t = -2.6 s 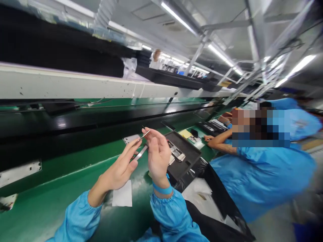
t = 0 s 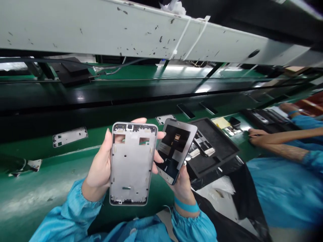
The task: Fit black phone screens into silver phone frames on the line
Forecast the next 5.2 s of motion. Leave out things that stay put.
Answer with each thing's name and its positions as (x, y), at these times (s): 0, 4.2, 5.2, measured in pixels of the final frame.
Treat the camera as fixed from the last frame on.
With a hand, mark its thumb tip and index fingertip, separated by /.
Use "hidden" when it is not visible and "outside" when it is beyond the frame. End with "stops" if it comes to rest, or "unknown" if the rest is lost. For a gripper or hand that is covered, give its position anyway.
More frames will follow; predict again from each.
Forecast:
silver phone frame: (132, 164) outside (70, 180)
black phone screen: (175, 151) (136, 164) (158, 196)
right hand: (180, 162)/(159, 155) (136, 180)/(130, 168) outside/(142, 201)

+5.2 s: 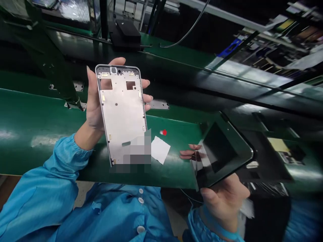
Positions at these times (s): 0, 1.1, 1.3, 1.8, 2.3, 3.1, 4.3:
silver phone frame: (123, 114) (134, 114) (135, 115) (134, 128) (132, 130) (126, 117) (134, 125)
black phone screen: (221, 151) (159, 127) (155, 131) (142, 123) (133, 129) (126, 117) (134, 124)
left hand: (86, 62)/(123, 61) (116, 88)/(129, 79) (120, 92)/(130, 79) (133, 119)/(140, 94) (117, 89)/(144, 101) (106, 71)/(128, 83) (122, 86)/(136, 94)
right hand: (196, 187)/(191, 154) (155, 157)/(159, 125) (149, 160)/(155, 127) (129, 148)/(142, 117) (149, 132)/(151, 104) (143, 132)/(130, 147) (156, 135)/(138, 145)

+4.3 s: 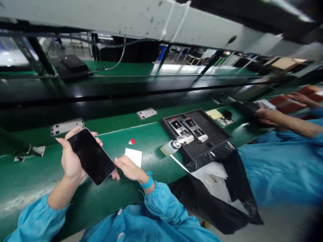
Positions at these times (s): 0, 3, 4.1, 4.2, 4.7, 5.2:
silver phone frame: (91, 157) (130, 109) stops
black phone screen: (91, 156) (130, 108) stops
silver phone frame: (147, 114) (106, 129) (130, 142) (132, 143) (104, 136) (107, 157)
black phone screen: (195, 130) hidden (119, 114) (121, 120) (92, 106) (96, 115)
left hand: (60, 131)/(84, 128) (53, 107)/(87, 88) (130, 158)/(128, 120) (136, 162)/(130, 121) (74, 112)/(103, 104) (64, 118)/(109, 107)

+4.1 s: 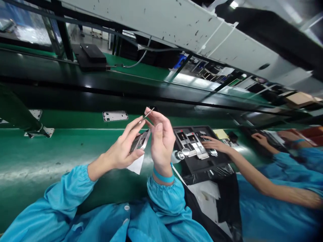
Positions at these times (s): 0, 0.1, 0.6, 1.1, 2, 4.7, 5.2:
silver phone frame: (141, 143) (142, 144) (115, 131) (116, 150) (112, 151) (106, 165) (112, 163)
black phone screen: (147, 116) (148, 122) (120, 102) (133, 116) (166, 131) hidden hidden
left hand: (143, 159)/(147, 121) (147, 164)/(149, 124) (96, 103)/(122, 100) (91, 108)/(131, 106) (85, 105)/(121, 108) (81, 116)/(127, 120) (77, 120)/(128, 119)
right hand: (158, 123)/(152, 114) (158, 122)/(154, 118) (141, 136)/(143, 141) unknown

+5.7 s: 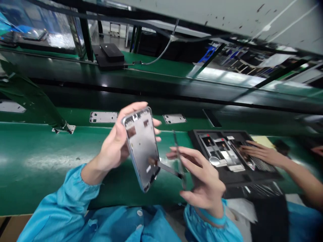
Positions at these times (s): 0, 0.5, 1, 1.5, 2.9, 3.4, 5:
silver phone frame: (143, 148) (137, 136) (141, 136) (143, 141) (153, 164) (138, 138) (205, 116)
black phone screen: (179, 160) (159, 151) (160, 144) (153, 139) (153, 163) (138, 138) (206, 115)
left hand: (117, 118)/(144, 108) (117, 112)/(133, 102) (136, 121)/(138, 106) (142, 123)/(143, 111) (154, 128)/(168, 136) (120, 101)/(132, 107) unknown
right hand: (174, 191)/(170, 157) (162, 181)/(162, 151) (163, 173)/(156, 139) (151, 169)/(151, 133) (175, 135)/(161, 152) (153, 158)/(150, 176) (211, 150)/(214, 145)

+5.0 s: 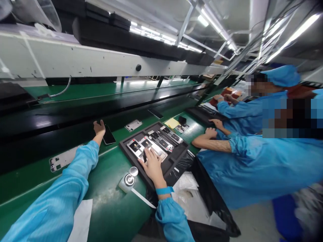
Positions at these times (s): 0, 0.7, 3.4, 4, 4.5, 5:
silver phone frame: (134, 125) (132, 125) (74, 231) (86, 226) (71, 177) (74, 173)
black phone screen: (152, 149) (144, 152) outside (69, 192) (44, 216) (33, 211)
right hand: (140, 158)/(142, 151) (142, 159)/(148, 154) unknown

